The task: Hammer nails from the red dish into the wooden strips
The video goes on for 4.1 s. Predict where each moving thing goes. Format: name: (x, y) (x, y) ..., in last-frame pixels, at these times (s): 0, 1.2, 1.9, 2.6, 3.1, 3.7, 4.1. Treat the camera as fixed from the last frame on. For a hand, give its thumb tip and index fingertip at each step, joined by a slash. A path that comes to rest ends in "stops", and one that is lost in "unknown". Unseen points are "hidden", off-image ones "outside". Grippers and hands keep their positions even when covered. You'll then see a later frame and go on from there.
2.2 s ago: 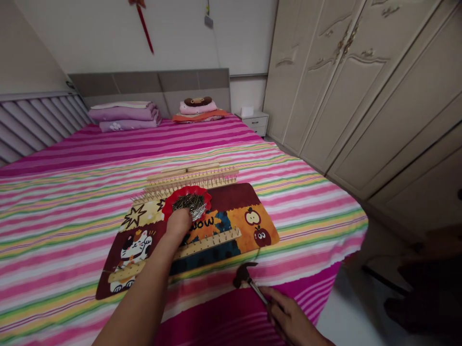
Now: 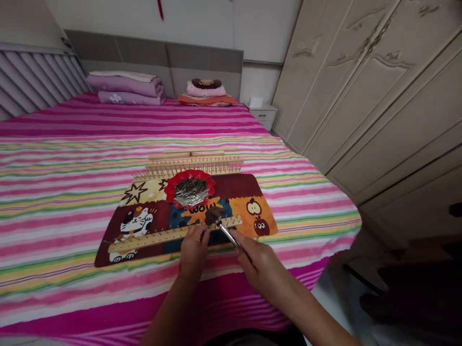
claw hammer: (225, 231) (251, 270) (251, 269) (253, 273) (252, 272) (248, 271) (222, 228)
small metal nail: hidden hidden hidden (179, 257) (198, 228) stops
left hand: (207, 230)/(210, 231) (182, 202)/(184, 204) (170, 242)/(167, 244) (178, 265)/(175, 270) (200, 229)/(198, 230) (200, 231)/(201, 233) (200, 232)/(203, 235)
right hand: (238, 249)/(226, 229) (261, 283)/(251, 272) (262, 285)/(253, 273) (263, 286)/(254, 273) (263, 287)/(254, 273) (259, 287)/(248, 270) (234, 250)/(224, 229)

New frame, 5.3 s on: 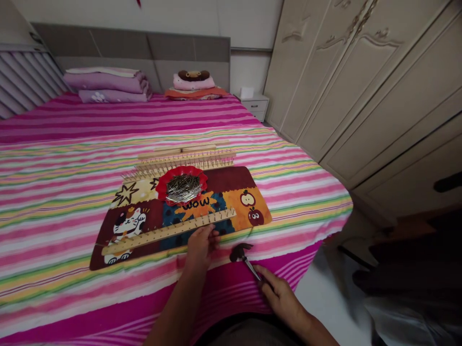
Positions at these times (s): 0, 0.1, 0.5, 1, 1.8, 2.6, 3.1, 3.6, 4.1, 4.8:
claw hammer: (250, 266) (249, 265) (250, 265) (249, 264) (249, 265) (227, 245) (201, 232) (239, 269) (241, 264) (241, 265)
small metal nail: hidden hidden (178, 246) (163, 238) (183, 225) (188, 225) (188, 226) hidden hidden hidden
left hand: (216, 224)/(213, 227) (213, 231)/(211, 236) (176, 250)/(169, 263) (164, 240)/(163, 245) (185, 227)/(181, 227) (188, 227)/(191, 226) (188, 230)/(192, 228) (172, 217)/(174, 215) (173, 201)/(176, 202) (175, 194)/(173, 195)
right hand: (260, 282)/(249, 268) (261, 281)/(250, 267) (260, 280)/(250, 265) (261, 280)/(250, 265) (260, 281)/(250, 265) (237, 262)/(226, 245) (213, 248)/(199, 231) (252, 283)/(240, 272) (251, 276)/(242, 267) (250, 277)/(242, 268)

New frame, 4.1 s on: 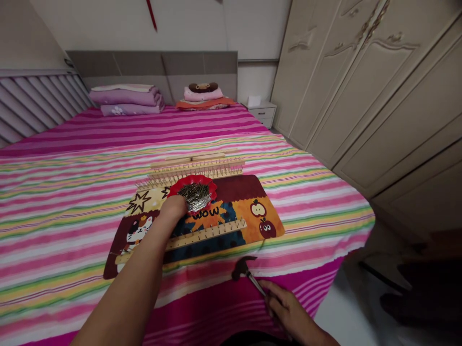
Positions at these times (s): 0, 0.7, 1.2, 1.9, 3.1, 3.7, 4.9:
claw hammer: (253, 281) (253, 281) (254, 282) (253, 282) (207, 251) (252, 283) (254, 282)
small metal nail: hidden (184, 201) (186, 236) (189, 236) (191, 240) hidden hidden
left hand: (184, 211)/(186, 211) (186, 204)/(184, 205) (186, 235)/(181, 234) (189, 238)/(184, 237) (191, 245)/(193, 241) (176, 226)/(178, 223) (177, 243)/(174, 241)
right hand: (265, 296)/(254, 284) (264, 296)/(253, 285) (264, 296)/(255, 283) (264, 297)/(256, 283) (219, 268)/(205, 249) (261, 299)/(251, 285) (263, 295)/(256, 282)

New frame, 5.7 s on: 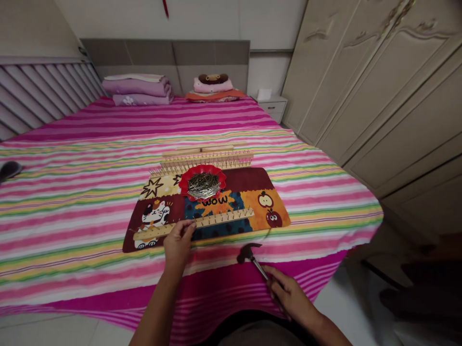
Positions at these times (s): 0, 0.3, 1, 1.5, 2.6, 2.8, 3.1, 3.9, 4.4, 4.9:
claw hammer: (258, 265) (240, 250) (211, 234) (243, 288) (264, 265) (265, 262) (265, 263) (266, 264) (266, 265) (243, 228)
long wooden strip with holes: (195, 223) (195, 223) (195, 223) (194, 224) (221, 219) stops
left hand: (194, 224)/(193, 223) (194, 226)/(194, 225) (194, 228)/(196, 226) (143, 241)/(134, 240) (156, 227)/(152, 224) (182, 198)/(180, 198) (192, 190)/(188, 191) (214, 221)/(211, 221) (217, 222)/(216, 221) (217, 223)/(220, 222)
right hand: (267, 280)/(258, 267) (253, 267)/(241, 249) (225, 252)/(211, 233) (260, 307)/(239, 292) (276, 281)/(265, 266) (276, 278)/(265, 264) (276, 275)/(265, 264) (277, 277)/(267, 264) (276, 280)/(266, 266) (254, 246)/(243, 226)

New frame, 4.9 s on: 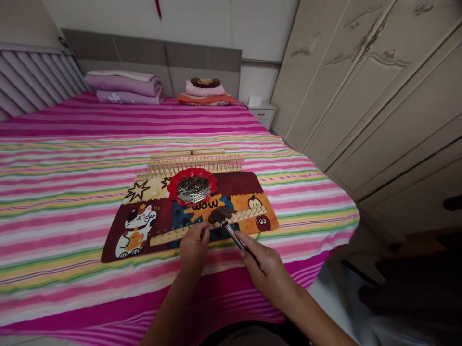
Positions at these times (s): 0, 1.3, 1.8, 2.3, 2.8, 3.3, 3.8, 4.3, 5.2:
claw hammer: (232, 233) (250, 266) (250, 266) (250, 266) (250, 265) (251, 267) (251, 267) (252, 267) (220, 237)
small metal nail: hidden hidden hidden hidden (188, 194) (194, 227) (197, 227) (200, 225) (201, 226)
left hand: (207, 228)/(210, 226) (187, 197)/(182, 197) (184, 194)/(181, 195) (186, 197)/(187, 199) (189, 195)/(186, 195) (192, 236)/(190, 226) (199, 227)/(194, 227) (200, 226)/(198, 228) (199, 230)/(202, 230)
right hand: (243, 251)/(233, 231) (260, 279)/(250, 267) (260, 279)/(250, 267) (258, 280)/(249, 268) (259, 279)/(251, 267) (260, 281)/(252, 267) (260, 279)/(252, 266) (261, 280)/(252, 267) (235, 257)/(222, 236)

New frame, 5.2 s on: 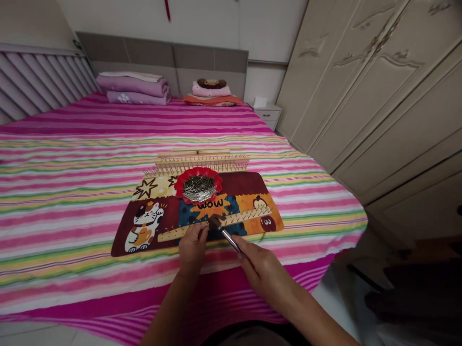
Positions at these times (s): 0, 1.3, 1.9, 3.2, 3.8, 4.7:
claw hammer: (227, 235) (252, 267) (251, 267) (252, 268) (244, 265) (244, 263)
small metal nail: hidden hidden (198, 189) (199, 224) stops
left hand: (205, 228)/(208, 228) (201, 198)/(201, 198) (197, 189)/(197, 192) (198, 227)/(200, 224) (200, 229)/(201, 227) (199, 231)/(199, 228)
right hand: (241, 255)/(228, 234) (262, 279)/(252, 269) (262, 279)/(252, 268) (262, 281)/(254, 269) (257, 282)/(245, 266) (258, 279)/(245, 264)

